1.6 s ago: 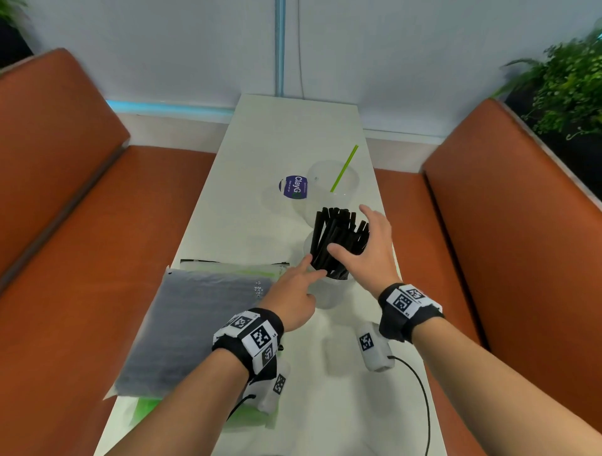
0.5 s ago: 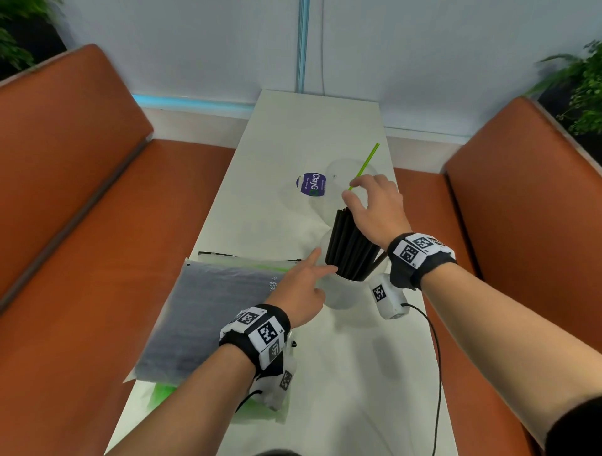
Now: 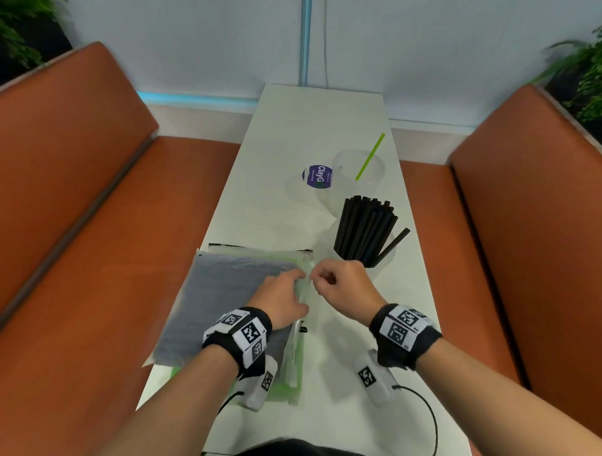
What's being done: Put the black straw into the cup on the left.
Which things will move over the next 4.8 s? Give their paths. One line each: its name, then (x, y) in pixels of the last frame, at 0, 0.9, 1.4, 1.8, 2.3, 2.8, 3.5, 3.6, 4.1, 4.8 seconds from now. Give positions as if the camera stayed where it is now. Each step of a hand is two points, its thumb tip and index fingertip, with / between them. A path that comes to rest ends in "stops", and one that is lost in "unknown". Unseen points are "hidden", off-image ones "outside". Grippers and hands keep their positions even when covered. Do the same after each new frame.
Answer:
bundle of black straws: hidden hidden hidden hidden (318, 305) (358, 293) (344, 294) (349, 281) (371, 246) (365, 235)
left hand: (305, 307)/(305, 274) (291, 286)/(299, 257) (293, 285)/(302, 257) (296, 285)/(303, 257) (290, 279)/(296, 256) (288, 273)/(296, 269) (317, 222)/(337, 237) (297, 207)/(314, 209) (332, 304)/(324, 289) (289, 220)/(321, 227)
right hand: (317, 279)/(311, 284) (288, 314)/(287, 319) (290, 315)/(292, 317) (287, 317)/(288, 309) (360, 311)/(353, 310) (415, 312)/(409, 313) (334, 305)/(338, 300) (332, 290)/(340, 284) (369, 205)/(372, 205) (401, 188)/(408, 191)

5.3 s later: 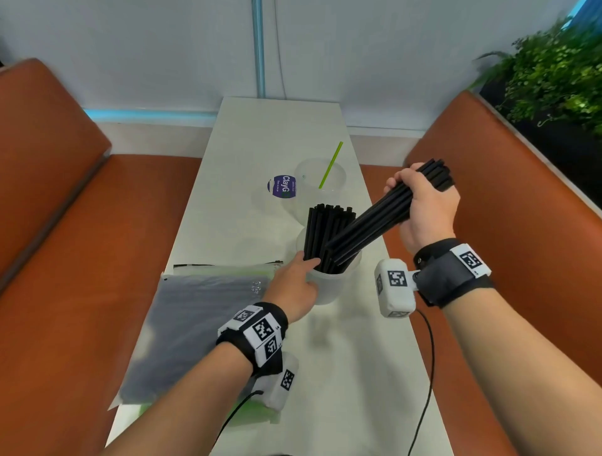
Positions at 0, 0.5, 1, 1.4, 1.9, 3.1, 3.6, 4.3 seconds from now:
bundle of black straws: (386, 214) (350, 243) (329, 242) hidden hidden hidden hidden hidden
left hand: (308, 282)/(319, 257) (305, 290)/(317, 262) (306, 287)/(316, 261) (305, 287)/(316, 262) (287, 290)/(289, 255) (259, 297)/(266, 275) stops
right hand: (399, 176)/(411, 170) (344, 224)/(351, 216) (308, 220)/(312, 185) (313, 219)/(315, 205) (315, 211)/(322, 182) (247, 335)/(249, 327) (256, 332)/(256, 325) (255, 332)/(257, 325)

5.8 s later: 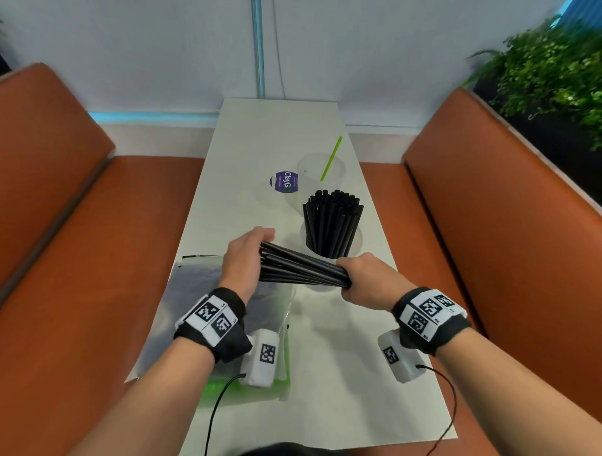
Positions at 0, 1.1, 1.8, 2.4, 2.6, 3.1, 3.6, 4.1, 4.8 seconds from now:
bundle of black straws: (312, 269) (340, 238) (372, 203) (363, 215) (353, 226) hidden hidden hidden hidden
left hand: (266, 228)/(283, 234) (302, 243)/(297, 232) (303, 252)/(306, 236) (311, 267)/(319, 247) (311, 268)/(319, 248) (313, 267)/(319, 248) (311, 269)/(320, 247) (302, 269)/(298, 262) (268, 288)/(270, 277)
right hand: (346, 286)/(340, 283) (367, 186)/(374, 188) (390, 163)/(402, 162) (360, 183)/(367, 180) (345, 210)/(353, 204) (301, 227)/(299, 189) (318, 211)/(327, 198) (319, 194)/(317, 172) (271, 313)/(267, 317)

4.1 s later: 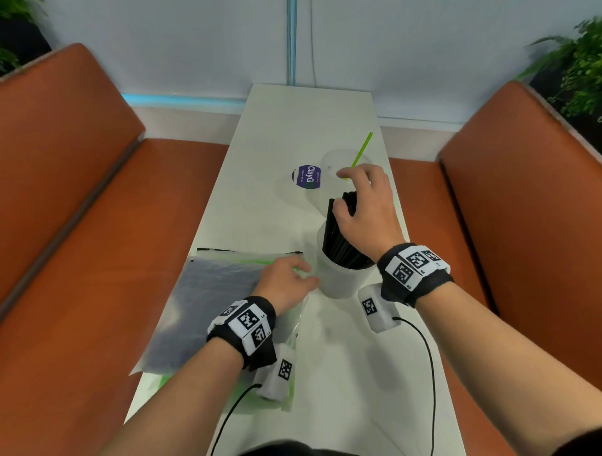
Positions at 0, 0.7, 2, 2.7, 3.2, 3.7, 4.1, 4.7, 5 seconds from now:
bundle of black straws: hidden hidden hidden (287, 315) (350, 306) (325, 288) (337, 289) (359, 249) (348, 243)
left hand: (316, 278)/(312, 269) (278, 296)/(280, 284) (279, 299)/(280, 287) (276, 295)/(276, 283) (283, 291)/(278, 278) (266, 228)/(286, 232) (308, 229)/(303, 210) (332, 303)/(329, 281) (253, 221)/(296, 227)
right hand: (340, 199)/(340, 175) (279, 322)/(274, 326) (273, 334)/(256, 323) (298, 323)/(292, 313) (399, 331)/(392, 326) (364, 313)/(357, 309) (316, 281)/(318, 271) (366, 206)/(371, 208) (375, 199)/(382, 203)

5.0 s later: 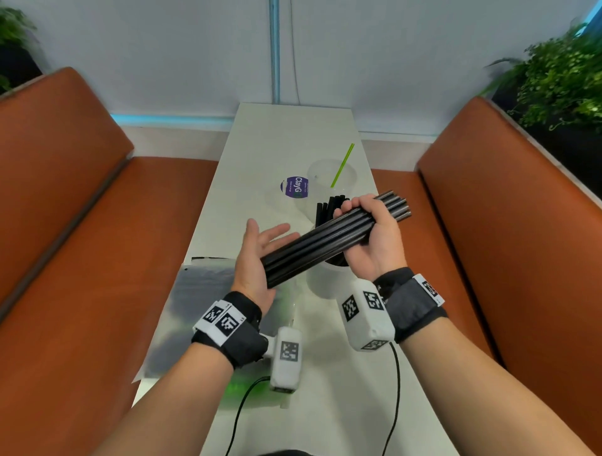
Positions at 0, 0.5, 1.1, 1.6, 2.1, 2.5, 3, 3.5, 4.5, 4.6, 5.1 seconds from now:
bundle of black straws: (336, 239) (388, 204) (358, 232) (353, 236) hidden hidden hidden hidden hidden hidden hidden
left hand: (248, 222)/(288, 227) (310, 268)/(318, 245) (312, 276)/(325, 251) (313, 273)/(324, 250) (314, 274)/(321, 251) (311, 274)/(322, 248) (295, 308)/(293, 282) (293, 306)/(283, 282) (263, 299)/(265, 268) stops
right hand: (357, 198)/(363, 201) (392, 171)/(402, 163) (346, 219)/(367, 203) (337, 212)/(356, 175) (307, 229)/(307, 209) (322, 208)/(329, 203) (302, 247)/(297, 250) (299, 311)/(285, 317) (266, 329)/(261, 320) (267, 330)/(263, 322) (288, 322)/(285, 314)

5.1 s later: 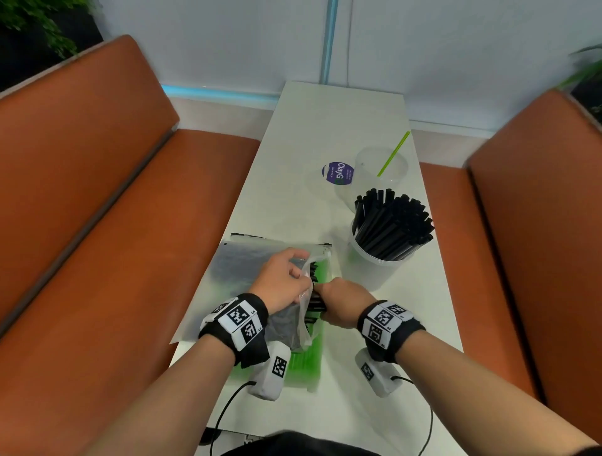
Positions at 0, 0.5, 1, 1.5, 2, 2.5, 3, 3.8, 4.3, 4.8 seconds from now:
bundle of black straws: (315, 302) (378, 289) (374, 275) (420, 221) (410, 227) (445, 207) (413, 219) hidden hidden hidden
left hand: (304, 280)/(309, 255) (319, 245)/(321, 246) (356, 216)/(368, 229) (403, 288)/(396, 260) (355, 236)/(353, 226) (349, 260)/(359, 236) (352, 280)/(369, 248) (351, 277)/(371, 249) (354, 277)/(370, 251) (327, 293)/(325, 270)
right hand: (324, 309)/(321, 301) (427, 314)/(423, 315) (380, 294)/(377, 288) (392, 211)/(397, 211) (438, 179)/(440, 184) (464, 164)/(476, 166) (408, 191)/(413, 190) (348, 222)/(352, 194) (353, 219)/(368, 186) (346, 235)/(339, 238)

